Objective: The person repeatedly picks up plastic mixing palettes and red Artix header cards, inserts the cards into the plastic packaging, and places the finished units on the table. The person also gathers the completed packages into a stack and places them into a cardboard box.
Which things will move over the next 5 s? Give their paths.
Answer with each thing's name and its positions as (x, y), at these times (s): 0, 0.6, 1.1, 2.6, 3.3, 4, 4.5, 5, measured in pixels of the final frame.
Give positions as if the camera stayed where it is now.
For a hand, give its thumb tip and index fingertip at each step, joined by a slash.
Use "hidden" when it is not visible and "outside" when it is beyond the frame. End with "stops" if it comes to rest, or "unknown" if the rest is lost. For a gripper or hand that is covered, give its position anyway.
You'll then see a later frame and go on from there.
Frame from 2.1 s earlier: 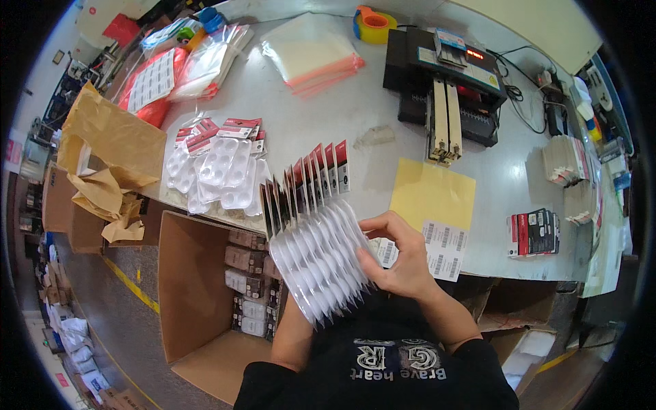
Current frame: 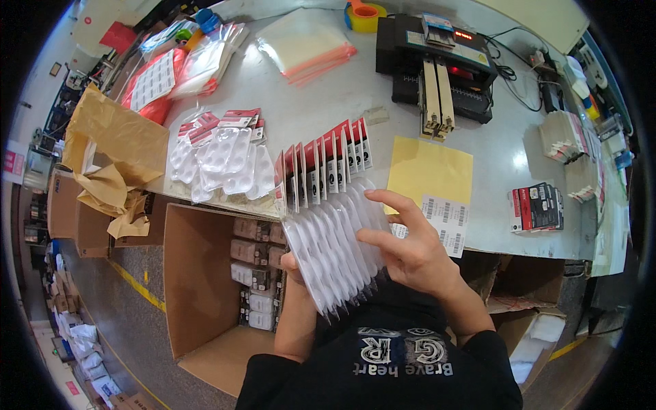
stack of packaged white palettes with red header cards: (330, 223) (338, 215) (336, 211) (239, 213) (318, 164) (285, 189) (293, 219) (300, 216)
left hand: (288, 249)/(323, 208) (306, 253)/(336, 204) (310, 248)/(337, 202) (244, 253)/(258, 221) (335, 219)/(334, 178) (287, 239)/(295, 184) (290, 254)/(307, 201) (281, 254)/(305, 201)
right hand: (384, 245)/(364, 235) (373, 249)/(364, 234) (361, 269)/(361, 242) (269, 194)/(266, 172) (343, 221)/(329, 157) (331, 223)/(332, 176) (350, 229)/(350, 205) (355, 236)/(335, 225)

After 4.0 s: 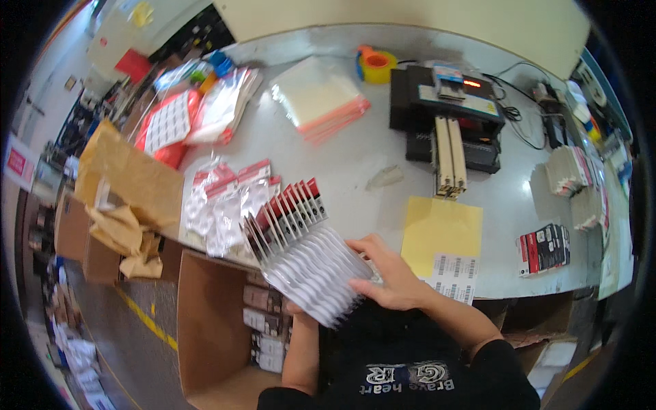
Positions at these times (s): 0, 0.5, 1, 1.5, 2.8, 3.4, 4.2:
stack of packaged white palettes with red header cards: (305, 254) (314, 284) (320, 281) (330, 273) (284, 257) (281, 274) (287, 291)
clear plastic bag with red strip: hidden hidden hidden hidden hidden (339, 186) (342, 217)
left hand: (307, 300)/(313, 245) (312, 316)/(326, 262) (303, 317)/(324, 263) (300, 318)/(326, 265) (296, 299)/(316, 261) (294, 306)/(309, 277) (319, 353)/(325, 305)
right hand: (351, 289)/(351, 244) (369, 294)/(369, 274) (373, 300)/(355, 293) (367, 304)/(367, 281) (330, 269)/(301, 251) (343, 206)/(331, 176) (353, 236)/(355, 233)

